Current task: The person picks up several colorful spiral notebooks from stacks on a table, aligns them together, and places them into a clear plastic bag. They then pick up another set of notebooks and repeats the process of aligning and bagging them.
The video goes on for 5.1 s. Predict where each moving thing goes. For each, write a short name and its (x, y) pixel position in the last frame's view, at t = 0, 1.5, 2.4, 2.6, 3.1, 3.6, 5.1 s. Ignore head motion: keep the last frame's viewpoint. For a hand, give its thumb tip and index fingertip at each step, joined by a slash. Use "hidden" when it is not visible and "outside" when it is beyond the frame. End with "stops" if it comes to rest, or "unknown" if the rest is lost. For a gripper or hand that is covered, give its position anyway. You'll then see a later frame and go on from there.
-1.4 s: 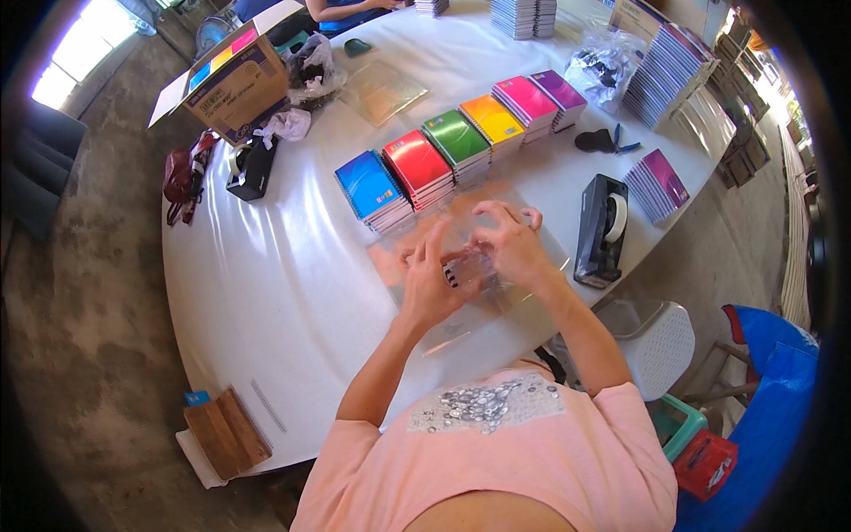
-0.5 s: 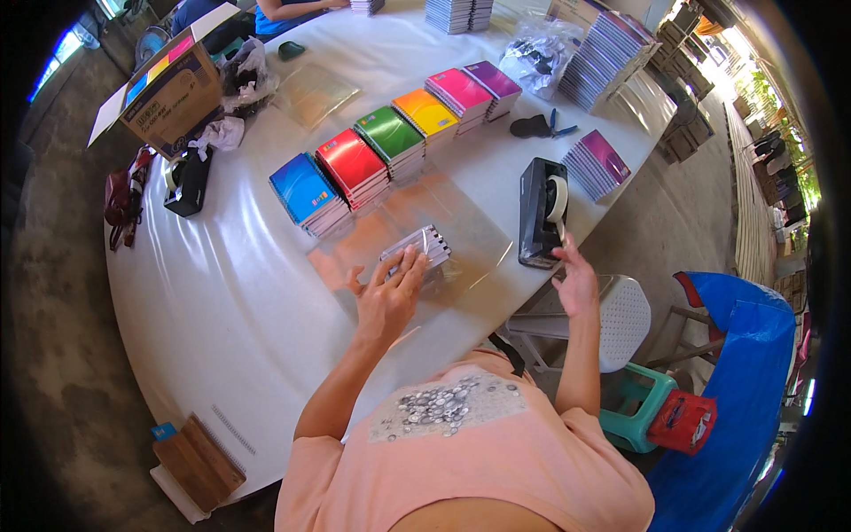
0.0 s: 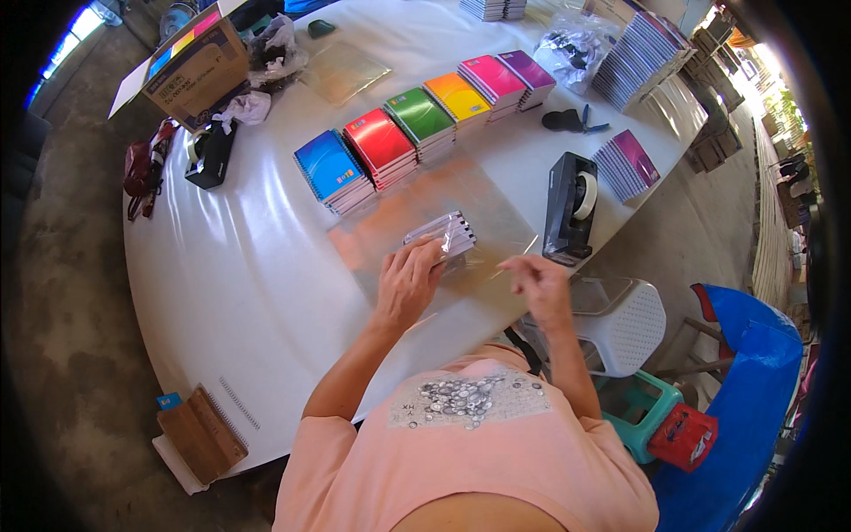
plastic-wrapped bundle of spiral notebooks: (441, 241) (422, 251) (429, 255) (428, 255) (434, 250) stops
left hand: (438, 265)/(439, 244) (433, 293)/(427, 281) (410, 315)/(399, 258) (418, 307)/(430, 258) (398, 306)/(449, 259) (394, 310)/(447, 259) (431, 235)/(424, 219)
right hand: (515, 259)/(506, 267) (466, 284)/(454, 266) (460, 294)/(443, 257) (466, 295)/(433, 267) (591, 225)/(601, 226) (590, 250)/(584, 252) (425, 267)/(454, 184)

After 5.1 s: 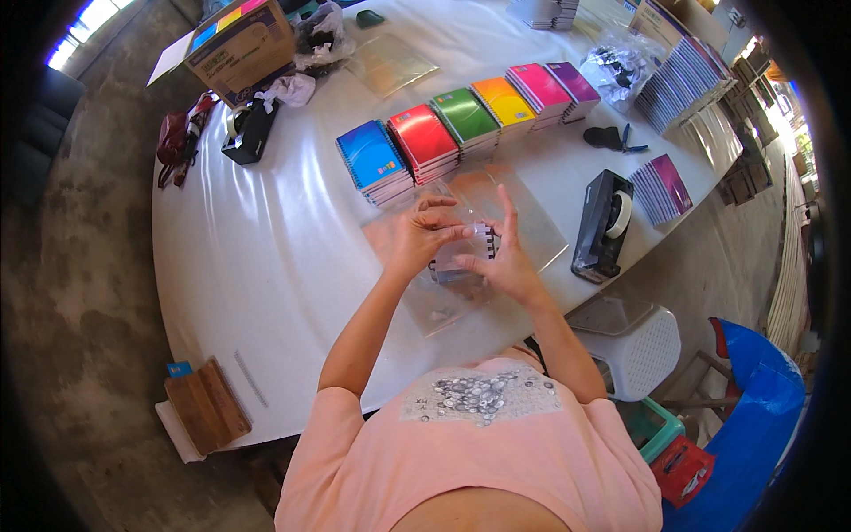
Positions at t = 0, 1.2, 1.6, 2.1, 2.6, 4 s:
plastic-wrapped bundle of spiral notebooks: (464, 249) (460, 265) (464, 263) (468, 258) (468, 259) (477, 266)
left hand: (466, 237)/(460, 219) (466, 229)/(459, 228) (463, 256)/(465, 226) (462, 281)/(473, 258) (465, 281)/(472, 263) (483, 316)/(499, 289)
right hand: (457, 267)/(494, 189) (478, 244)/(480, 230) (483, 247)/(472, 237) (554, 275)/(547, 261) (625, 257)/(614, 253) (521, 268)/(500, 267)

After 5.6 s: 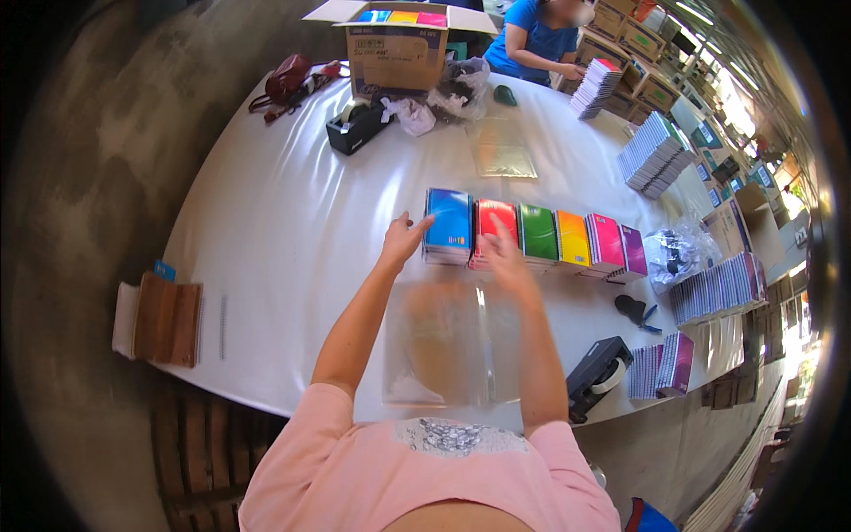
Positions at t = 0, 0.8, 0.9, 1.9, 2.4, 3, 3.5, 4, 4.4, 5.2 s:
set of assorted colorful spiral notebooks: (448, 218) (429, 264) (426, 270) (411, 290) (429, 288) (448, 293) (463, 289) (463, 296) (467, 297) (477, 298)
left hand: (433, 226)/(409, 211) (401, 249)/(397, 241) (401, 255)/(397, 251) (410, 296)/(403, 278) (418, 285)/(416, 276) (437, 287)/(440, 281) (452, 283)/(453, 275) (435, 282)/(463, 286) (470, 309)/(470, 289) (479, 308)/(476, 290)
right hand: (483, 244)/(498, 219) (453, 258)/(457, 249) (455, 269)/(458, 267) (462, 286)/(474, 246) (507, 253)/(503, 237) (527, 226)/(528, 221) (552, 246)/(552, 226) (470, 344)/(460, 314) (529, 278)/(533, 244) (577, 269)/(572, 240)

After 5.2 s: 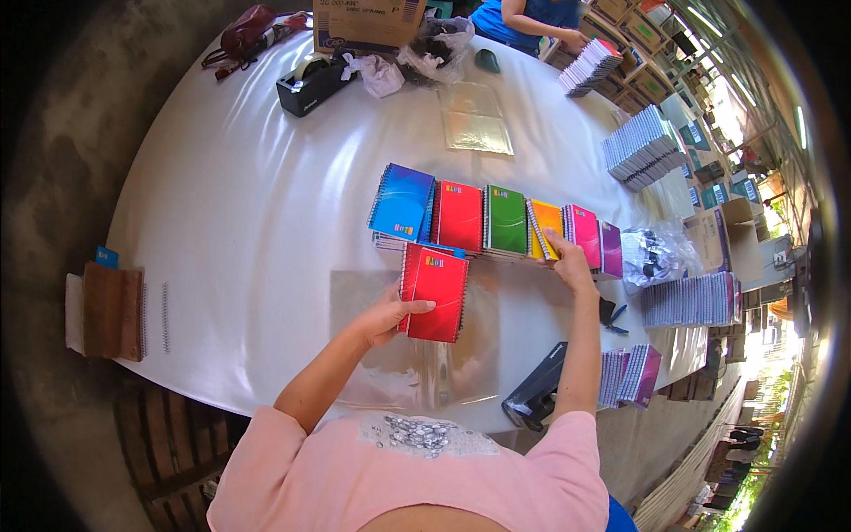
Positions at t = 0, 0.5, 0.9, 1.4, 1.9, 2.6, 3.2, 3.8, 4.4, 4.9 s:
set of assorted colorful spiral notebooks: (433, 293) (442, 296) (447, 296) (449, 291) (437, 295) (442, 289) (437, 290) (427, 300) (414, 316) (454, 327)
left hand: (435, 305)/(433, 280) (442, 309)/(440, 282) (451, 308)/(448, 282) (426, 271)/(450, 271) (432, 299)/(439, 285) (430, 283)/(439, 277) (414, 285)/(441, 281) (415, 300)/(425, 293) (400, 306)/(415, 297) (427, 319)/(446, 317)
right hand: (548, 260)/(546, 228) (574, 270)/(588, 234) (598, 252)/(599, 251) (522, 302)/(524, 284) (454, 346)/(459, 299) (549, 259)/(543, 235) (459, 329)/(449, 305) (460, 321)/(456, 305) (481, 254)/(479, 236) (565, 258)/(564, 226)

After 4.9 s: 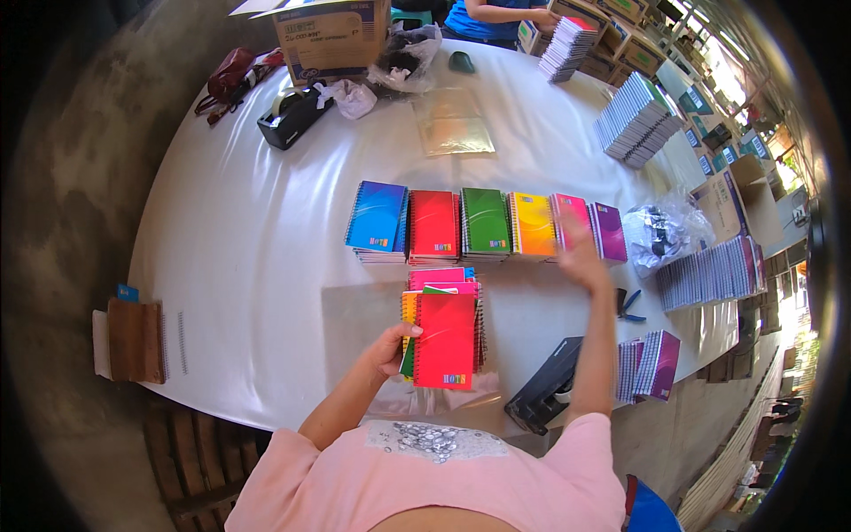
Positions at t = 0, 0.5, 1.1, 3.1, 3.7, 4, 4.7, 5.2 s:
set of assorted colorful spiral notebooks: (444, 332) (423, 320) (389, 382) (416, 342) (416, 339) (416, 337) (407, 336) (403, 329)
clear plastic wrapping sheet: (386, 332) (386, 332) (386, 332) (386, 332) (403, 349) (407, 348) (406, 356) (413, 352)
left hand: (413, 326)/(437, 323) (405, 311)/(427, 308) (362, 350)/(367, 334) (380, 362)/(350, 335) (335, 339)/(331, 334) (332, 341)/(329, 341) (373, 360)/(359, 309) (414, 375)/(389, 303)
right hand: (555, 248)/(547, 214) (560, 292)/(561, 274) (402, 406)/(397, 374) (407, 356)/(412, 332) (405, 355)/(410, 326) (405, 353)/(408, 329) (399, 352)/(403, 327) (398, 349)/(433, 307)

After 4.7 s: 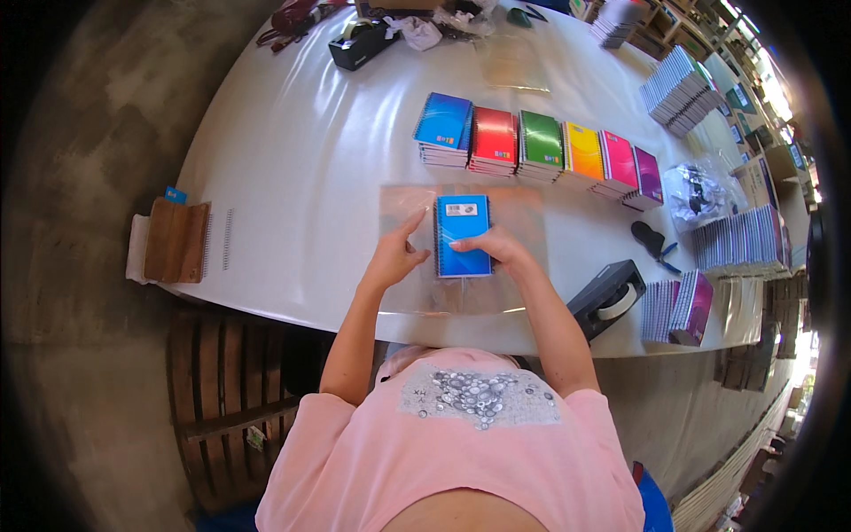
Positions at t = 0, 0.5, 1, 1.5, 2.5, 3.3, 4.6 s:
clear plastic wrapping sheet: (463, 249) (466, 250) (469, 245) (475, 245) (485, 249) (490, 249) (460, 243)
left hand: (427, 255)/(421, 202) (466, 275)/(449, 202) (449, 218)/(428, 172) (451, 252)/(458, 227) (459, 262)/(466, 228) (459, 262)/(466, 232) (457, 265)/(473, 233)
right hand: (455, 248)/(458, 231) (451, 251)/(488, 219) (463, 243)/(504, 218) (465, 239)/(500, 218) (518, 274)/(529, 273) (535, 277)/(550, 275) (484, 243)/(457, 209)

